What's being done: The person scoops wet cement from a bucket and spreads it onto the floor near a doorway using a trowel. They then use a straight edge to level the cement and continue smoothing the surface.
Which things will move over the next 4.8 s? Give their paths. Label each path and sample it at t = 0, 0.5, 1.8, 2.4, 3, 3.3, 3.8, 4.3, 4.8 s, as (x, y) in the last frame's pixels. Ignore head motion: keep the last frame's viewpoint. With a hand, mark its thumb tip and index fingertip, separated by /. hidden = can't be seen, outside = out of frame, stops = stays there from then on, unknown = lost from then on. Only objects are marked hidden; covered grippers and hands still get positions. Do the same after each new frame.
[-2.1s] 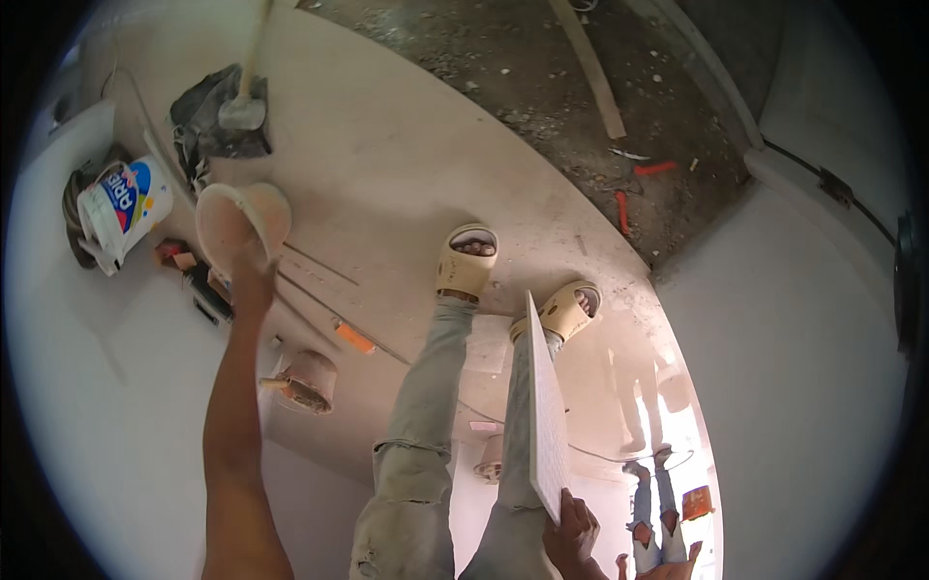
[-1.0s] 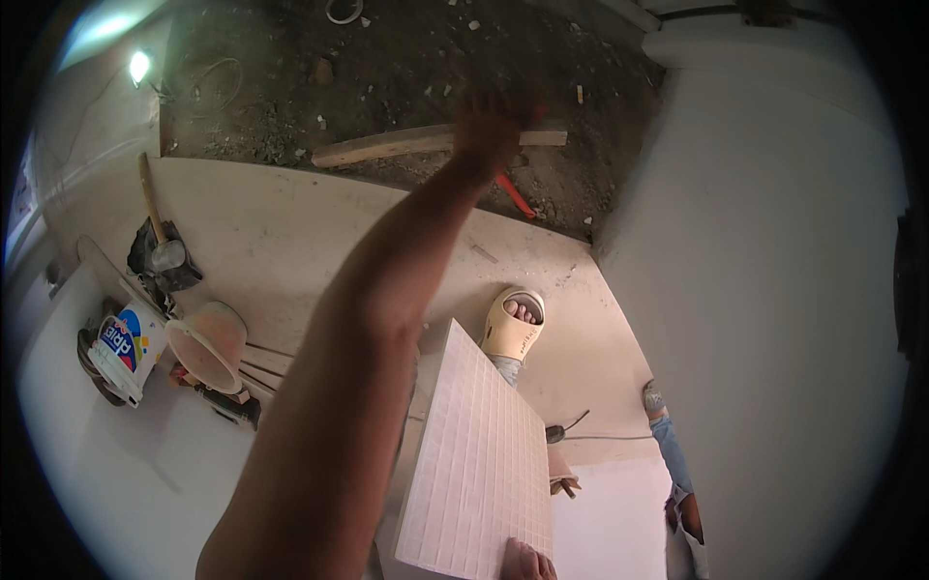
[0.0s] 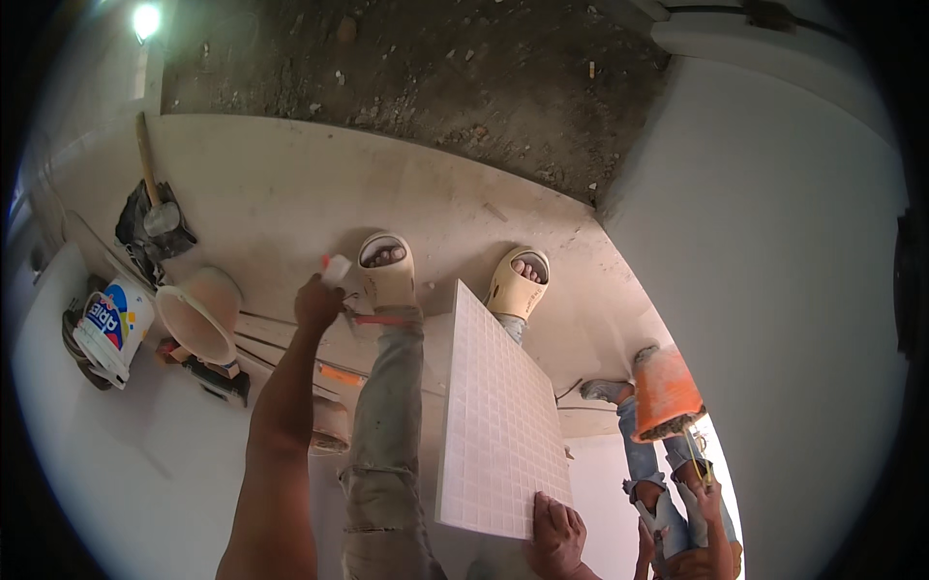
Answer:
large beige ceramic tile: (501, 428) (504, 419) (134, 422) (171, 366) (193, 325) stops
wooden stick and red-handled pliers: (337, 278) (282, 303) (291, 346) stops
left hand: (340, 290)/(326, 284) (302, 320)/(278, 308) (481, 438)/(476, 411) (469, 439)/(468, 414) (473, 429)/(471, 407) (474, 430)/(471, 406) (473, 421)/(467, 402) (445, 415)/(434, 398) (408, 451)/(389, 434)
right hand: (535, 525)/(535, 497) (539, 519)/(543, 488) (243, 448)/(269, 422) (200, 334)/(214, 313) (245, 298)/(262, 282) (234, 285)/(253, 272) (288, 281)/(310, 272) (528, 406)/(548, 374) (528, 427)/(530, 404)

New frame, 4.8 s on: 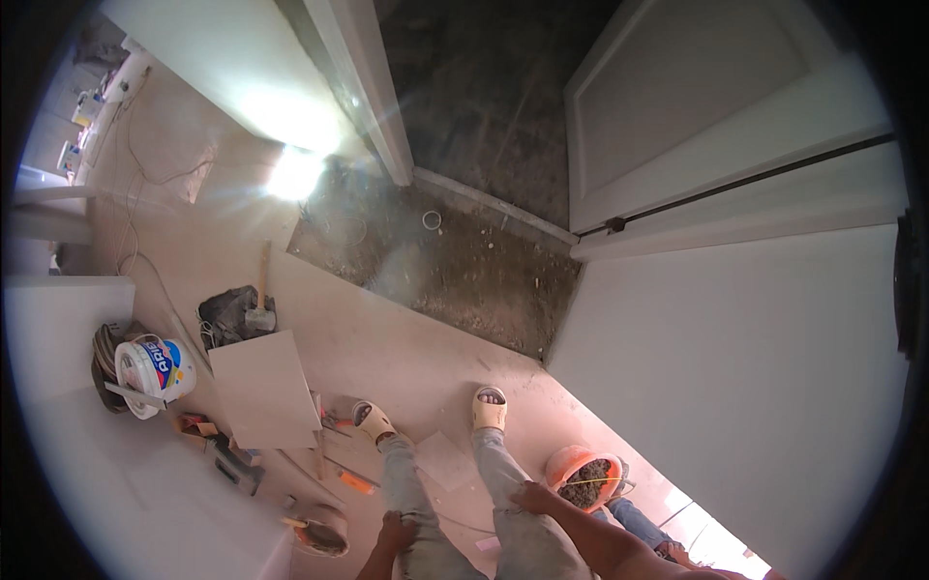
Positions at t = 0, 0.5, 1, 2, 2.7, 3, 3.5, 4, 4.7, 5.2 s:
pointed trowel with wooden handle: (300, 525) (300, 525) (300, 525) (300, 525) (300, 525) (300, 525) (300, 525) (308, 538) (333, 543) (367, 518)
left hand: (417, 522)/(399, 517) (435, 513)/(422, 499) (456, 529)/(438, 518) (435, 532)/(425, 520) (429, 541)/(417, 527) (401, 562)/(382, 549) outside outside outside outside
right hand: (509, 502)/(511, 492) (519, 478)/(526, 480) (407, 435)/(401, 430) (258, 437)/(263, 423) (292, 490)/(286, 463) (312, 534)/(297, 502) (251, 524)/(253, 512) (320, 535)/(326, 532) (365, 550)/(360, 538) (398, 503)/(379, 498)

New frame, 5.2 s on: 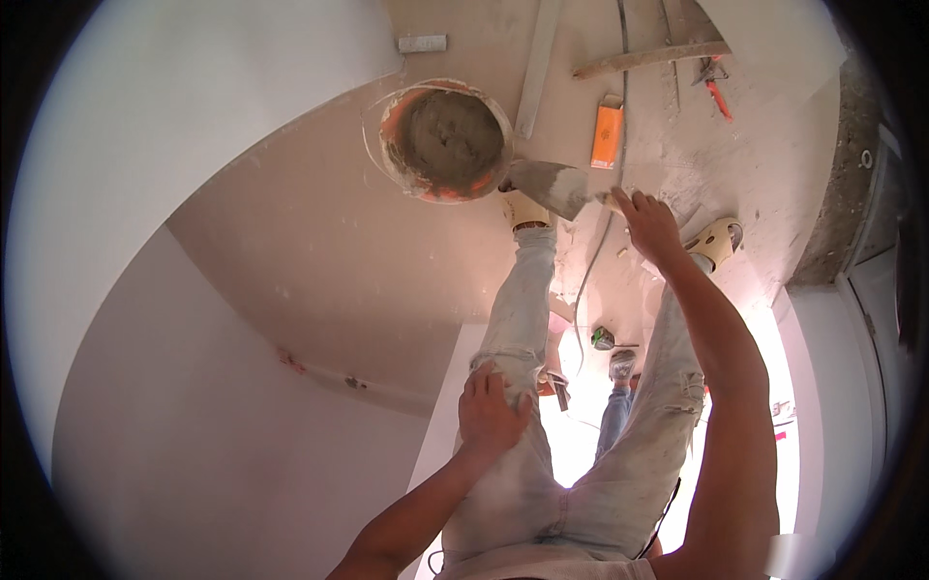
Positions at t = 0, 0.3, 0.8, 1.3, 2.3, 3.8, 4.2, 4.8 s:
pointed trowel with wooden handle: (569, 191) (505, 187) (734, 251) (820, 333) (827, 299) (832, 296) (827, 293) (823, 293)
left hand: (525, 397)/(504, 382) (527, 395)/(506, 380) (521, 375)/(499, 358) (723, 340)/(729, 306) (767, 303)/(760, 278) (772, 317)/(764, 297) (768, 318)/(762, 297) unknown
right hand: (628, 221)/(612, 188) (545, 238)/(544, 213) (694, 289)/(701, 270) (794, 330)/(799, 327) (805, 303)/(805, 298) (811, 304)/(810, 300) (803, 310)/(801, 307) (798, 308)/(797, 305)

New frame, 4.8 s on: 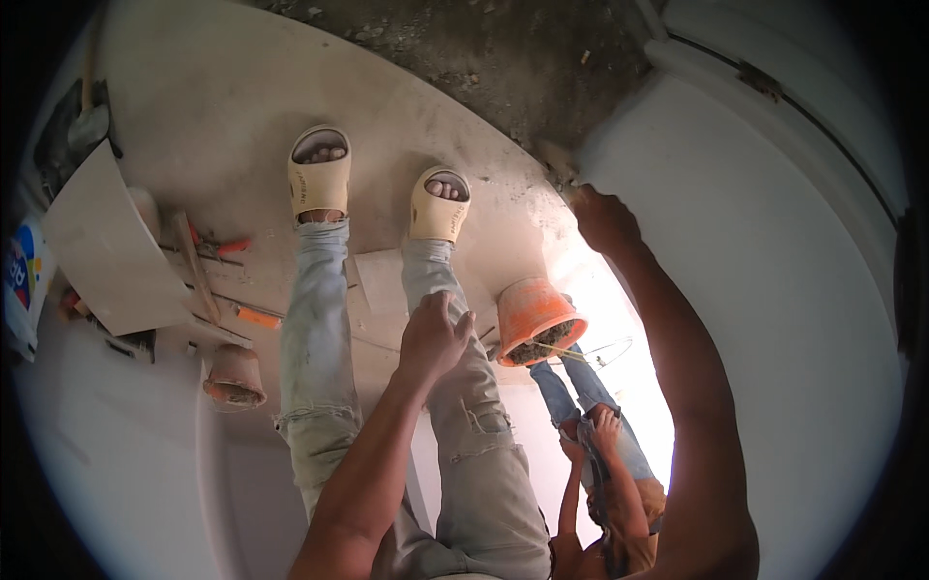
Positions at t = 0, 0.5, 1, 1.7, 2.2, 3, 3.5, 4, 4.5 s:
pointed trowel with wooden handle: (563, 174) (572, 164) (566, 162) (555, 158) (558, 174) (434, 3) stops
right hand: (576, 201)/(584, 187) (574, 191)/(584, 172) (578, 190)/(586, 171) (563, 187)/(573, 167) (572, 198)/(582, 186) (495, 130)/(512, 109) (462, 401)/(456, 375) (415, 464)/(407, 443) (345, 465)/(344, 444)

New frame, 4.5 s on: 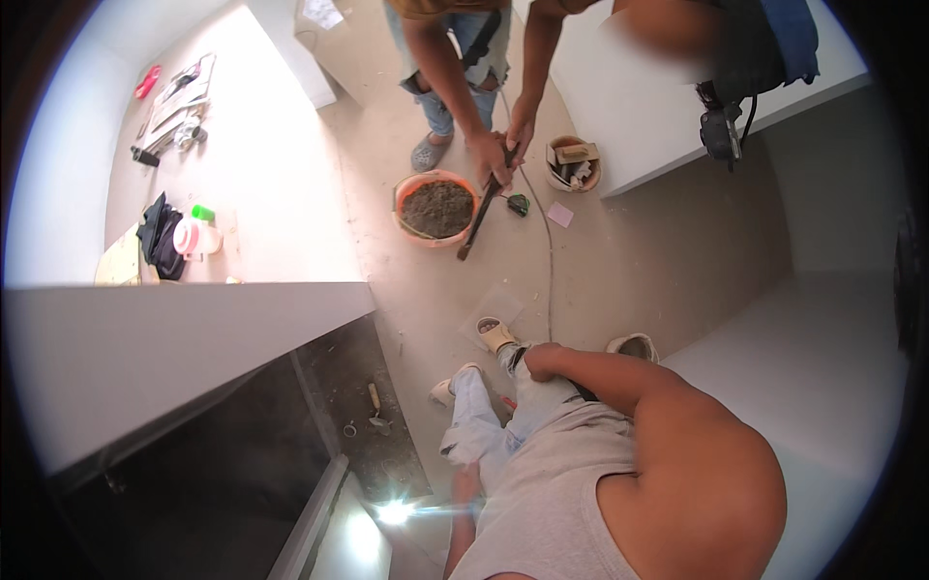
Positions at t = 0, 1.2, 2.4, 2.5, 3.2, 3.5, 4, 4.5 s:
dark metal hatchet: (483, 207) (472, 254) (582, 173) (580, 172) (607, 148) (543, 203) (366, 360) (350, 364)
flat scraper with wooden handle: hidden hidden (587, 185) (585, 185) (599, 161) (539, 211) (426, 272) (346, 317)
left hand: (474, 461)/(474, 473) (470, 469)/(466, 477) (405, 415)/(392, 434) (399, 413)/(385, 433) (408, 334)/(394, 342) (459, 306)/(451, 294) (430, 315)/(421, 303) (348, 318)/(343, 314)
right hand: (540, 376)/(537, 369) (474, 269)/(472, 261) (590, 190)/(608, 186) (586, 187)/(605, 180) (615, 157)/(627, 161) (561, 212)/(570, 211) (426, 325)/(421, 311) (387, 334)/(377, 329)

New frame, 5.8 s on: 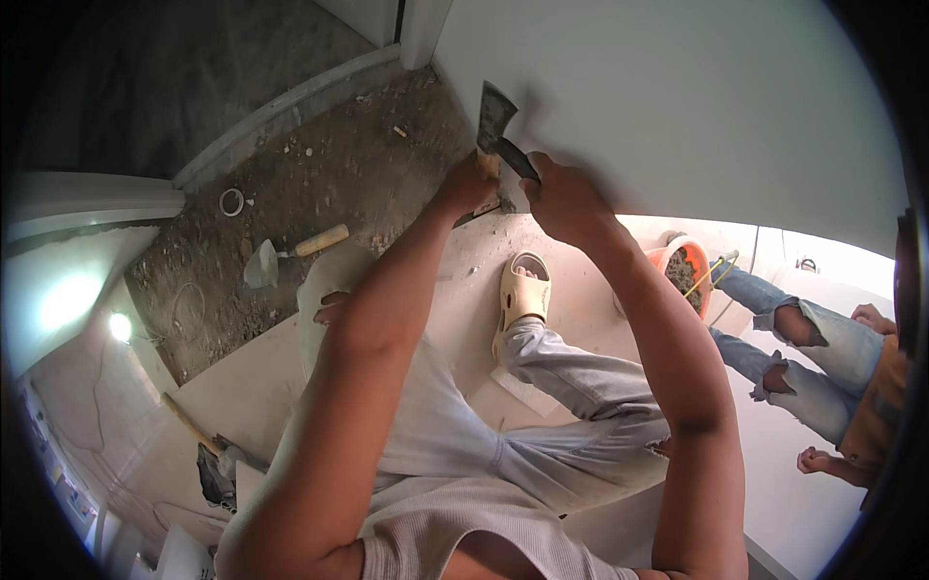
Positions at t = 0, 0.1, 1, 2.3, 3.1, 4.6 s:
dark metal hatchet: (502, 133) (496, 107) (523, 117) (496, 117) (469, 72) (493, 120)
flat scraper with wooden handle: (486, 174) (481, 171) (489, 174) (463, 161) (463, 161) (475, 166)
left hand: (495, 183)/(494, 158) (491, 183)/(489, 157) (496, 190)/(491, 162) (474, 171)/(465, 147) (479, 169)/(468, 143) (483, 170)/(471, 149)
right hand: (529, 180)/(539, 160) (520, 172)/(533, 150) (527, 191)/(542, 178) (523, 173)/(535, 159) (489, 118)/(497, 108) (513, 160)/(521, 151)

